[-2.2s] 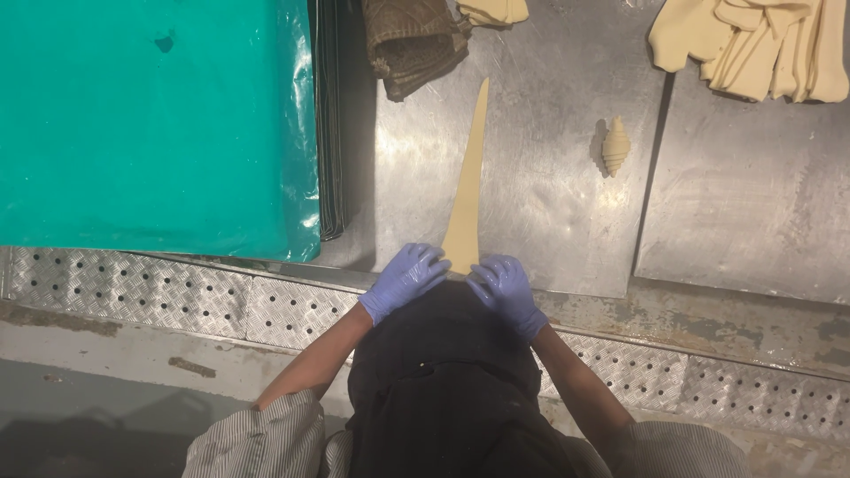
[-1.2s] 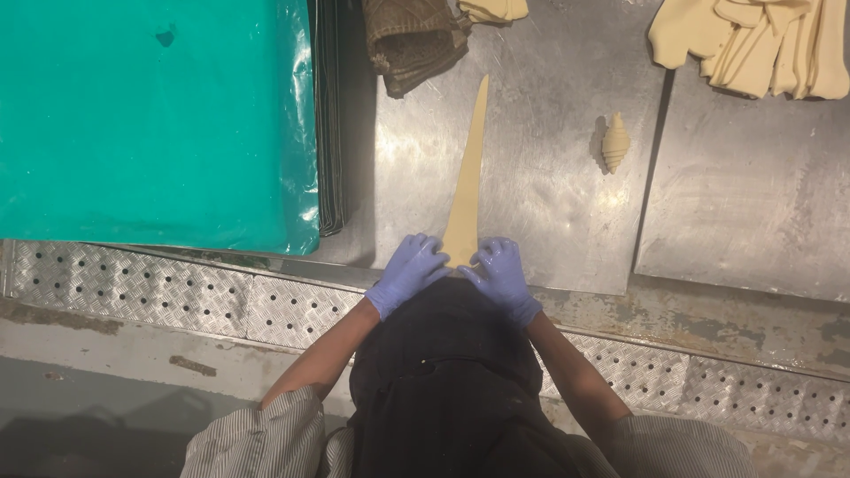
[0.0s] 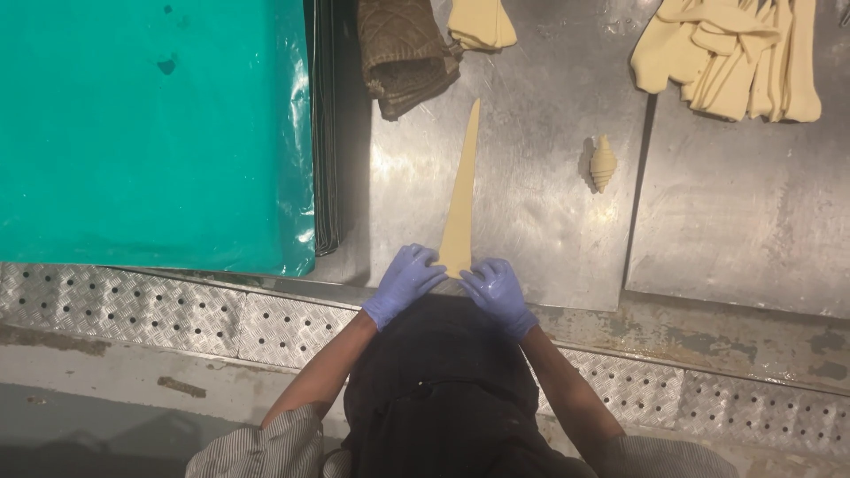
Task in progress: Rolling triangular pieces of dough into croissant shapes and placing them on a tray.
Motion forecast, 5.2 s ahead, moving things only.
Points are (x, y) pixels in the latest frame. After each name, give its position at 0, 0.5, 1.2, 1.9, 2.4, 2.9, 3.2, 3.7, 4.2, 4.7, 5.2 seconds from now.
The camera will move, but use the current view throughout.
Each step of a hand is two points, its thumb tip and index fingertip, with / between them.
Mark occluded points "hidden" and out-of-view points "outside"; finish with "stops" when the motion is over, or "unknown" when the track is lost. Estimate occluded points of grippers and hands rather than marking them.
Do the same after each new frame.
triangular piece of croissant dough: (461, 216) (463, 214) (465, 209) (466, 207) (465, 204) (466, 196) (458, 201) (486, 215) (497, 255) (512, 253) (520, 244)
left hand: (443, 280)/(442, 270) (449, 282)/(450, 273) (450, 274)/(449, 257) (455, 269)/(454, 254) (456, 263)/(456, 245) (459, 253)/(463, 232) (463, 235)/(466, 214) (470, 216)/(485, 208) (478, 242)/(497, 230) (492, 255)/(509, 229) (498, 255)/(514, 227)
right hand: (463, 283)/(463, 271) (463, 284)/(464, 273) (464, 274)/(466, 264) (463, 266)/(466, 254) (462, 262)/(465, 248) (465, 253)/(467, 236) (470, 238)/(483, 206) (489, 224)/(479, 173) (507, 256)/(506, 189) (517, 274)/(510, 195) (524, 273)/(528, 187)

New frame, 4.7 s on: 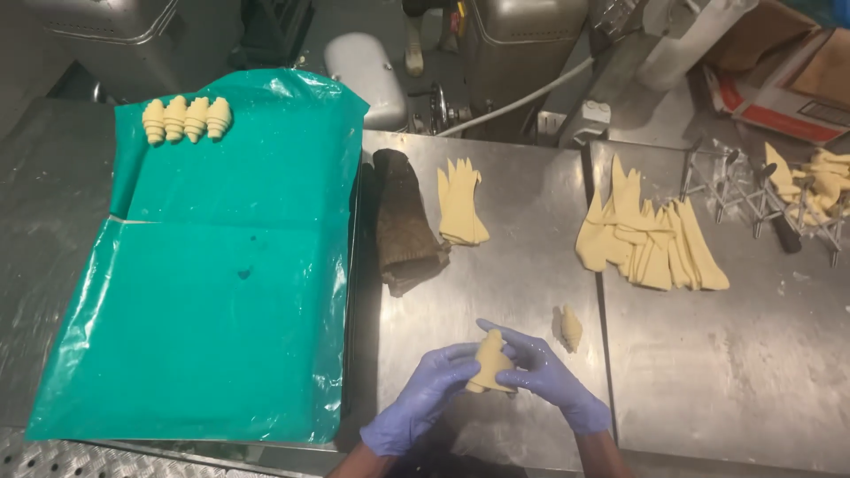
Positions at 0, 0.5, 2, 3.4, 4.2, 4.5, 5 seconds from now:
left hand: (476, 362)/(487, 347) (480, 360)/(490, 344) (488, 367)/(500, 353) stops
right hand: (497, 378)/(484, 322) (502, 377)/(495, 315) (507, 379)/(502, 321) (513, 377)/(509, 319) (518, 368)/(515, 317) (513, 369)/(512, 316) (512, 363)/(512, 312)

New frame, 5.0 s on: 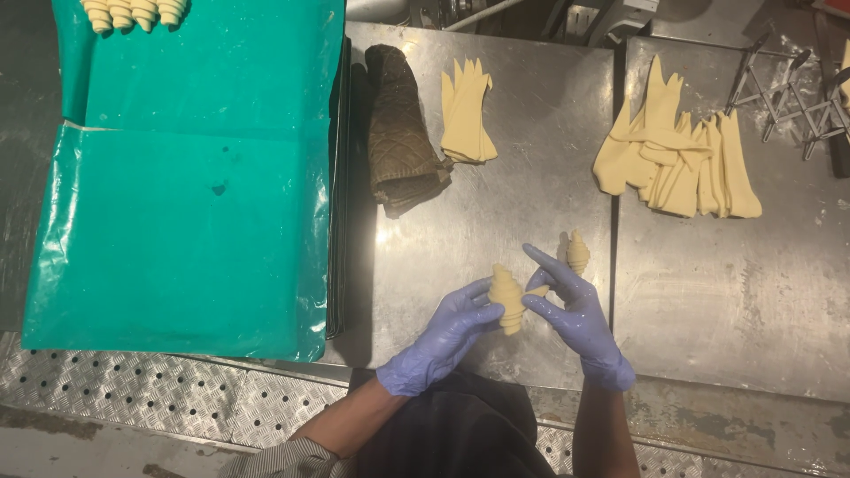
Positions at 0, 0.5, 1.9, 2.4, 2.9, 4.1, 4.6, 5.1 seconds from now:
triangular piece of croissant dough: (506, 299) (498, 298) (363, 97) outside outside outside hidden hidden
triangular piece of croissant dough: hidden hidden hidden hidden hidden (465, 124) (438, 320) (452, 340)
left hand: (499, 307)/(508, 281) (503, 312)/(508, 283) (373, 110)/(370, 102) outside outside (385, 277)/(376, 268) (424, 337)/(433, 337) (429, 362)/(443, 361)
right hand: (520, 303)/(525, 249) (513, 301)/(517, 249) (504, 225)/(501, 195) unknown

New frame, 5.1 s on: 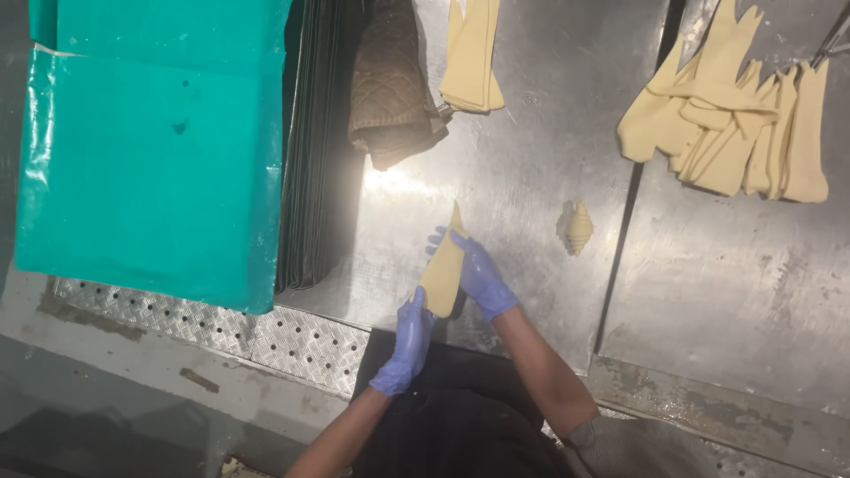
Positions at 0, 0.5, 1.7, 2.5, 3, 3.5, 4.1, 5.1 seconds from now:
triangular piece of croissant dough: (444, 271) (435, 275) (431, 262) (435, 242) (433, 255) stops
left hand: (418, 289)/(435, 289) (391, 286)/(422, 279) (435, 354)/(433, 305) (438, 352)/(437, 302) (393, 310)/(399, 295) (390, 313)/(399, 308) (413, 309)/(416, 295) (415, 321)/(410, 312)
right hand: (454, 234)/(439, 232) (461, 232)/(448, 223) (442, 185)/(435, 187) (466, 102)/(457, 109) (457, 279)/(461, 260) (443, 329)/(442, 317) (435, 313)/(436, 302) (426, 323)/(440, 316)

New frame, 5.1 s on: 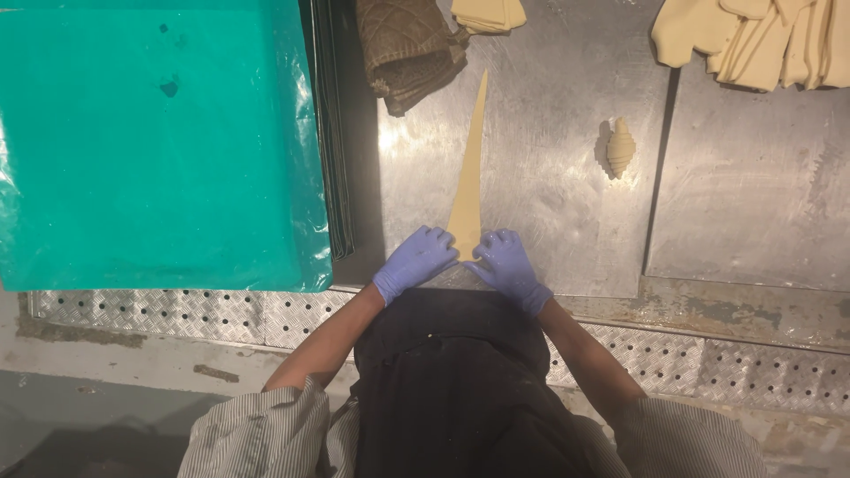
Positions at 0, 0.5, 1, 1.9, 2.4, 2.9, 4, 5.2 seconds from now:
triangular piece of croissant dough: (469, 195) (468, 189) (466, 192) (466, 190) (467, 189) (468, 190) (467, 185) (486, 208)
left hand: (454, 264)/(447, 256) (452, 251)/(450, 234) (451, 258)/(450, 251) (455, 259)/(454, 252) (454, 256)/(456, 245) (454, 256)/(453, 245) (456, 240)/(455, 226) (469, 209)/(483, 201)
right hand: (465, 265)/(479, 256) (466, 259)/(473, 245) (469, 263)/(468, 250) (467, 261)/(467, 249) (467, 260)/(467, 248) (465, 257)/(466, 243) (467, 241)/(465, 226) (490, 219)/(486, 167)

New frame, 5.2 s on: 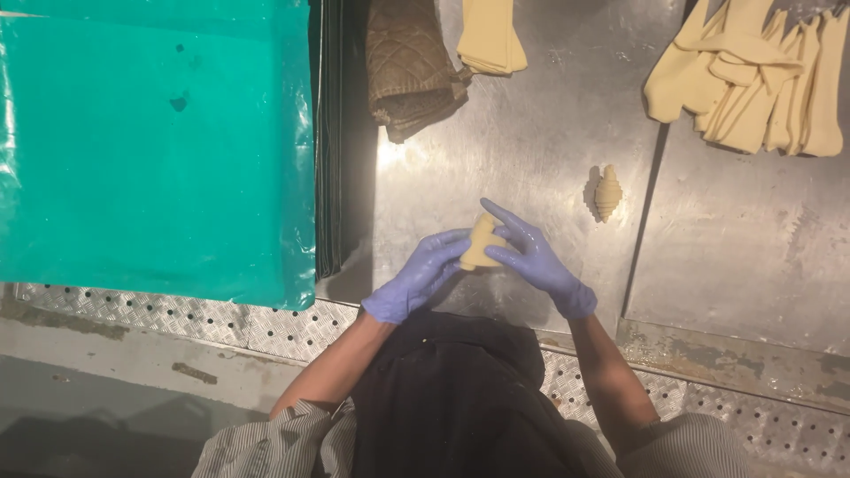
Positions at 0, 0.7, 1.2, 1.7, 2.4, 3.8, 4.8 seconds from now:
triangular piece of croissant dough: (482, 243) (514, 267) (523, 275) (525, 276) (532, 271) (526, 272) (525, 263)
left hand: (466, 243)/(480, 235) (503, 279)/(513, 253) (510, 284)/(523, 260) (515, 282)/(525, 254) (515, 280)/(525, 254) (518, 280)/(525, 250) (519, 277)/(522, 245)
right hand: (486, 254)/(486, 204) (518, 283)/(520, 213) (532, 286)/(533, 218) (538, 288)/(539, 219) (540, 287)/(544, 217) stops

